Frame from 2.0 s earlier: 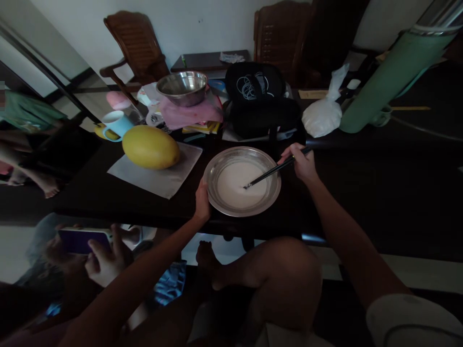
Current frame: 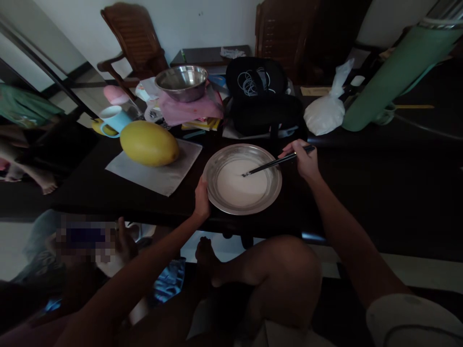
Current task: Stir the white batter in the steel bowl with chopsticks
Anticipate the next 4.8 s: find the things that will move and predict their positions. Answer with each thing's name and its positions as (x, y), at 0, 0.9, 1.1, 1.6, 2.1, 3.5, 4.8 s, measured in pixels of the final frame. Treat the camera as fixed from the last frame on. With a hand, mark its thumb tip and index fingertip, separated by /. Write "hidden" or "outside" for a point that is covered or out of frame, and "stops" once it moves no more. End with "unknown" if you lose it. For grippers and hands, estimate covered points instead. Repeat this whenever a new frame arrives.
pair of black chopsticks: (279, 161) (279, 163) (272, 168) (271, 164) (275, 162) (280, 162) (281, 162)

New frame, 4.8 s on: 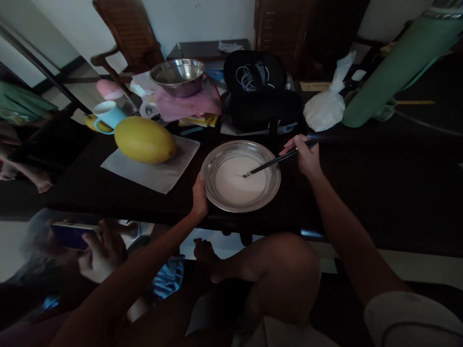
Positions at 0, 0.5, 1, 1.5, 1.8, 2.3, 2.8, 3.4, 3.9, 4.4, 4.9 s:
pair of black chopsticks: (280, 159) (278, 162) (272, 164) (271, 160) (273, 165) (271, 161) (277, 157) (277, 164) (272, 164) (271, 163) (274, 158)
right hand: (293, 137)/(283, 148) (291, 138)/(281, 150) (287, 142)/(277, 151) (285, 143)/(276, 150) (287, 141)/(278, 152) (285, 142)/(277, 150) (292, 138)/(282, 147) (291, 138)/(281, 150) (285, 143)/(276, 152) (286, 142)/(278, 152) (289, 140)/(280, 149)

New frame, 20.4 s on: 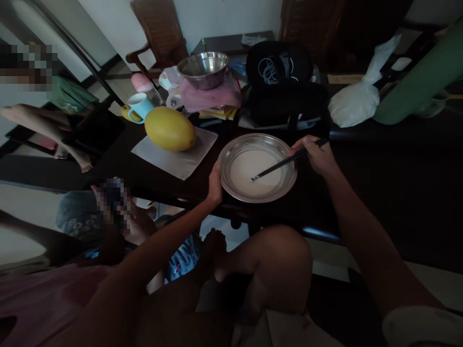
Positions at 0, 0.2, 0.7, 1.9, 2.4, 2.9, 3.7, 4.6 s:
pair of black chopsticks: (289, 160) (295, 154) (293, 159) (289, 160) (289, 155) (296, 153) (291, 151) (300, 152)
right hand: (304, 136)/(293, 147) (310, 132)/(298, 145) (307, 135)/(295, 147) (304, 136)/(293, 147) (304, 136)/(293, 147) (312, 131)/(298, 142) (306, 133)/(295, 145) (316, 128)/(302, 142)

